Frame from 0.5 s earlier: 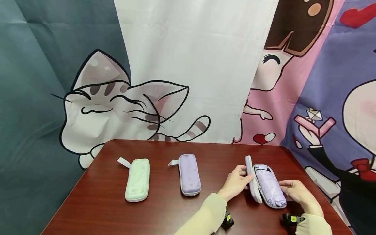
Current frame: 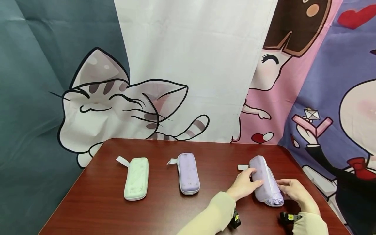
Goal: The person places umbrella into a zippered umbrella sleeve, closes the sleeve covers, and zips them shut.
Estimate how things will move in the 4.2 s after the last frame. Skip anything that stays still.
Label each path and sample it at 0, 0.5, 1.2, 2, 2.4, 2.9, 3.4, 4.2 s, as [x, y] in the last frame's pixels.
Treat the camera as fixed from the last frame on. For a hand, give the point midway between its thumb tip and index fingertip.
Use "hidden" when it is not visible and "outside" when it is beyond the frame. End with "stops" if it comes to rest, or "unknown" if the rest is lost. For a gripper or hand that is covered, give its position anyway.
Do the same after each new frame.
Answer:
lavender zippered umbrella case: [266, 182] [268, 183] [268, 184] [267, 184] [267, 184] [267, 183] [264, 182] [256, 179]
left hand: [261, 177] [270, 185] [271, 188] unknown
right hand: [278, 187] [279, 188] [276, 184] [268, 177] [268, 178] [266, 178] [267, 183] [256, 180]

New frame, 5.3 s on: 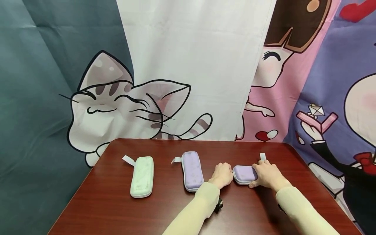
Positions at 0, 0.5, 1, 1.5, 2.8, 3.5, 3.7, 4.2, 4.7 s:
lavender zippered umbrella case: [253, 175] [248, 173] [247, 173] [246, 173] [245, 175] [243, 174] stops
right hand: [252, 179] [247, 179] [245, 177] [242, 176] [246, 177] [244, 177] [243, 177] [241, 175] [242, 174]

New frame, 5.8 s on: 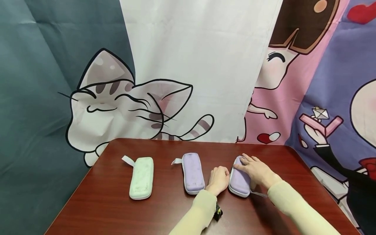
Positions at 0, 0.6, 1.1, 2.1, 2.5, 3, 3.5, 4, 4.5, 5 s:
left hand: [228, 177] [223, 172] [217, 170] [215, 169] [215, 168] [216, 164] [216, 162] [218, 161] [220, 161] [222, 162]
right hand: [244, 178] [240, 178] [237, 177] [237, 178] [242, 175] [241, 175] [240, 179] [239, 180] [237, 180] [235, 179]

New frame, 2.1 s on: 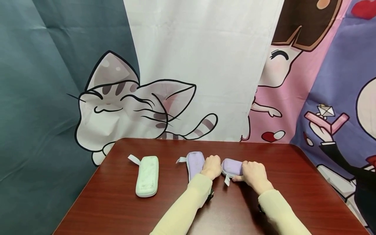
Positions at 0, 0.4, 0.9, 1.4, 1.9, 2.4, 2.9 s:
left hand: [219, 168] [219, 167] [220, 162] [220, 161] [222, 160] [224, 160] [226, 161]

